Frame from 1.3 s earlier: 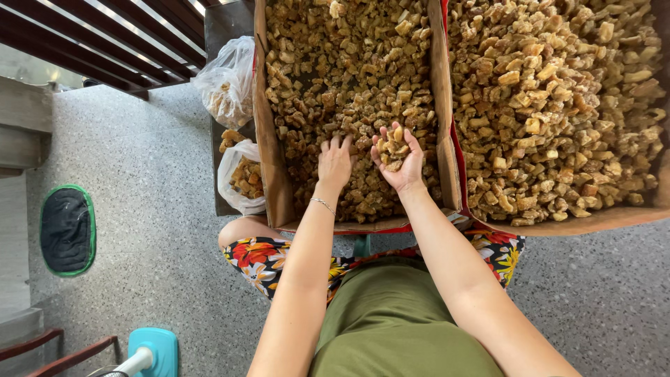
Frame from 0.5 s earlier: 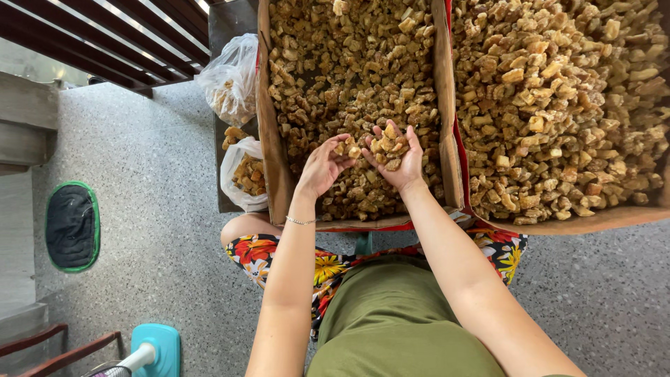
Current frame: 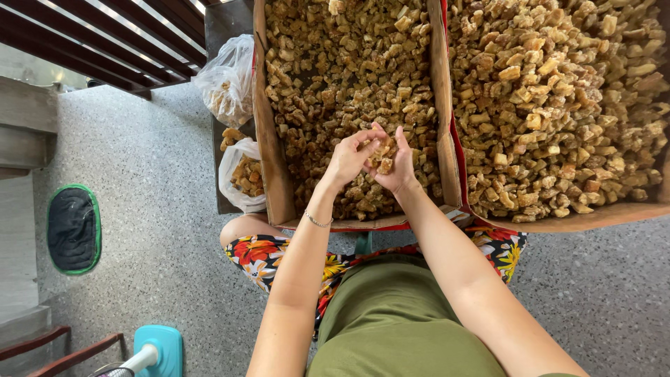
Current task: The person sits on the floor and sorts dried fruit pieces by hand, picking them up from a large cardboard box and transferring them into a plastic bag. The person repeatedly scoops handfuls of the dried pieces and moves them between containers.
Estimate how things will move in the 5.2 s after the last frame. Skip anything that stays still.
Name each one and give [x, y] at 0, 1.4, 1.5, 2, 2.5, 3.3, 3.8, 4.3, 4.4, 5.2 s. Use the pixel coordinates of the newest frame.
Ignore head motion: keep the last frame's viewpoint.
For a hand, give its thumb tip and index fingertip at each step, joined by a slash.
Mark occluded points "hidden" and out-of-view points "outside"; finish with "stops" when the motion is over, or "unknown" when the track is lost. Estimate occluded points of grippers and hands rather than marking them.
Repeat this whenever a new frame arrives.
handful of dried fruit pieces: [384, 155] [383, 151] [383, 151] [384, 150] [395, 141] hidden hidden hidden hidden hidden
handful of dried fruit pieces: hidden hidden hidden hidden hidden hidden hidden hidden [331, 147] [354, 165]
left hand: [377, 144]/[383, 136] [356, 144]/[365, 149] [356, 144]/[364, 150] [341, 153]/[334, 140] [340, 163]/[335, 154] [367, 188]/[349, 154] [393, 146]/[384, 113] [337, 152]/[331, 142] [330, 151]/[332, 151] [339, 157]/[344, 147]
right hand: [401, 128]/[372, 124] [397, 132]/[376, 123] [397, 131]/[376, 123] [395, 130]/[377, 125] [409, 114]/[395, 116] [463, 63]/[456, 74] [419, 129]/[417, 128] [407, 127]/[403, 128] [392, 129]/[385, 131] [369, 141]/[348, 145]

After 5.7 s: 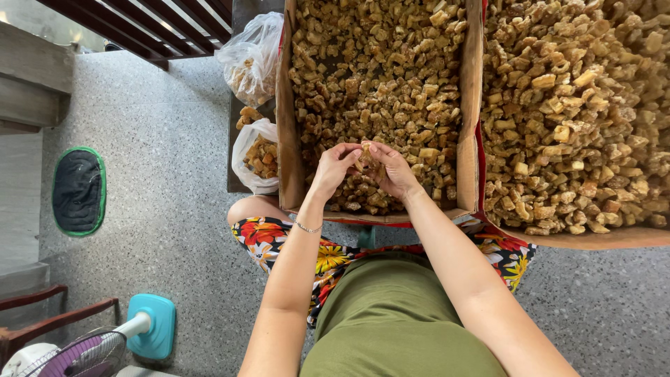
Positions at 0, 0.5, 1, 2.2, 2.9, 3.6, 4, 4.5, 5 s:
handful of dried fruit pieces: [367, 156] [375, 155] [389, 153] [386, 150] [379, 153] [387, 156] [383, 157] [397, 149] [393, 152]
left hand: [357, 150]/[362, 149] [366, 149]/[369, 146] [380, 155]/[384, 140] [343, 158]/[341, 145] [360, 148]/[367, 142] [357, 137]/[368, 134] [365, 136]/[367, 127] [369, 174]/[365, 142] [356, 168]/[351, 151]
right hand: [373, 147]/[365, 143] [384, 143]/[373, 141] [407, 131]/[384, 129] [407, 132]/[380, 128] [407, 129]/[375, 128] [410, 130]/[379, 127] [410, 129]/[373, 127] [408, 134]/[394, 125] [402, 135]/[388, 124]

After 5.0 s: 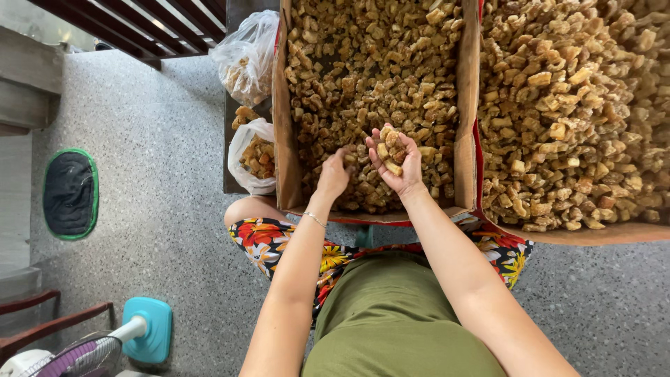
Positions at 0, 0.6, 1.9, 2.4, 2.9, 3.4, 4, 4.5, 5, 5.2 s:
handful of dried fruit pieces: [392, 150] [386, 148] [385, 148] [387, 151] [444, 115] hidden hidden hidden hidden hidden
handful of dried fruit pieces: hidden hidden hidden hidden hidden hidden [358, 143] [390, 152] stops
left hand: [354, 167]/[349, 149] [366, 139]/[363, 131] [356, 146]/[365, 132] [372, 149]/[374, 142] [320, 149]/[327, 153] [403, 182]/[390, 138] [364, 142]/[360, 134] [373, 139]/[383, 128] [354, 140]/[364, 126] [353, 175]/[352, 150]
right hand: [400, 133]/[386, 122] [411, 127]/[378, 122] [410, 126]/[381, 121] [398, 130]/[380, 126] [470, 96]/[453, 89] [564, 75]/[577, 68] [408, 131]/[400, 130] [412, 127]/[384, 123] [406, 130]/[389, 124] [408, 131]/[391, 125]

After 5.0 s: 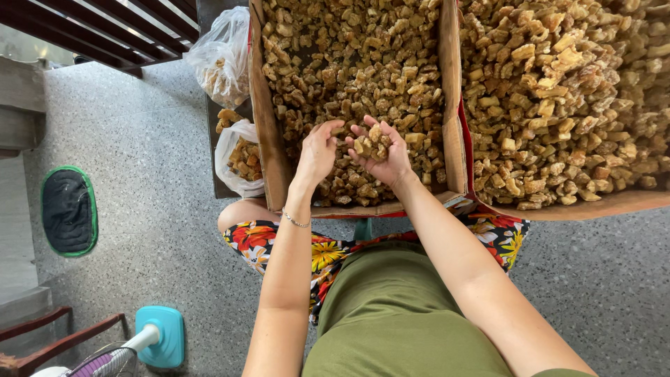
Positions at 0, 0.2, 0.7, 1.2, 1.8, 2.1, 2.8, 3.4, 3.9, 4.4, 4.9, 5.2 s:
handful of dried fruit pieces: [373, 143] [374, 145] [377, 142] [370, 143] [368, 145] [370, 144] [568, 88] hidden hidden hidden hidden hidden
left hand: [333, 138]/[341, 123] [339, 173]/[335, 147] [351, 180]/[351, 155] [334, 138]/[340, 135] [353, 136]/[358, 121] [340, 141]/[343, 120] [377, 150]/[372, 124] [369, 143]/[369, 128] [331, 128]/[344, 123] [342, 130]/[347, 134] [359, 147]/[351, 130] [337, 133]/[346, 133]
right hand: [385, 122]/[367, 118] [387, 123]/[370, 118] [391, 119]/[376, 121] [395, 118]/[367, 118] [386, 120]/[359, 123] [380, 124]/[364, 122] [598, 51]/[591, 41] [469, 80]/[468, 75] [385, 123]/[371, 123] [380, 126]/[361, 126] [367, 131]/[354, 126] [370, 131]/[353, 128]

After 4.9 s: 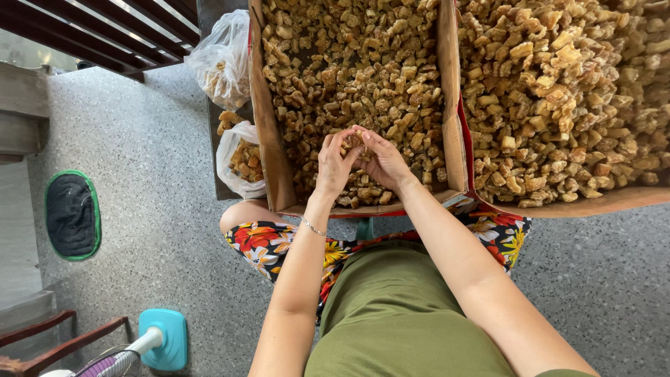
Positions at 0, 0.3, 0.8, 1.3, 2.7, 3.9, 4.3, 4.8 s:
handful of dried fruit pieces: [359, 148] [360, 146] [362, 146] [361, 150] [364, 146] [377, 146] stops
left hand: [359, 148]/[351, 131] [337, 135]/[346, 134] [355, 147]/[349, 128] [346, 139]/[344, 145] [344, 140]/[353, 133] [316, 141]/[309, 124] [347, 171]/[328, 148] [329, 139]/[336, 136]
right hand: [367, 132]/[354, 127] [370, 132]/[353, 129] [375, 130]/[357, 132] [368, 132]/[354, 134] [378, 127]/[360, 128] [381, 127]/[373, 122] [400, 119]/[373, 123] [395, 120]/[372, 119]

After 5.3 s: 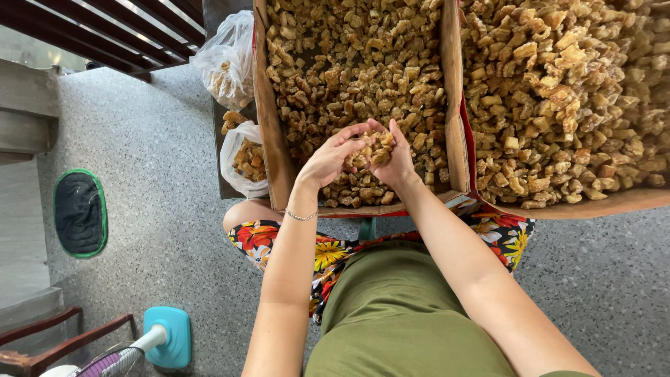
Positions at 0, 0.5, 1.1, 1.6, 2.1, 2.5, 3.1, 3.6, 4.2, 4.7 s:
handful of dried fruit pieces: [373, 150] [371, 146] [381, 147] [374, 145] [378, 150] [377, 150] [375, 149] [374, 149] [399, 152] [388, 144]
left hand: [359, 141]/[368, 129] [349, 127]/[362, 126] [369, 132]/[374, 120] [347, 151]/[344, 135] [360, 147]/[366, 136] [371, 152]/[373, 148] [366, 148]/[364, 144] [367, 151]/[363, 146] [248, 152]/[242, 152] [343, 151]/[326, 131]
right hand: [395, 120]/[370, 119] [397, 122]/[369, 120] [403, 119]/[367, 126] [399, 119]/[367, 119] [390, 122]/[358, 121] [389, 120]/[359, 136] [389, 121]/[359, 123] [389, 123]/[360, 125] [412, 131]/[396, 128] [402, 117]/[388, 119]

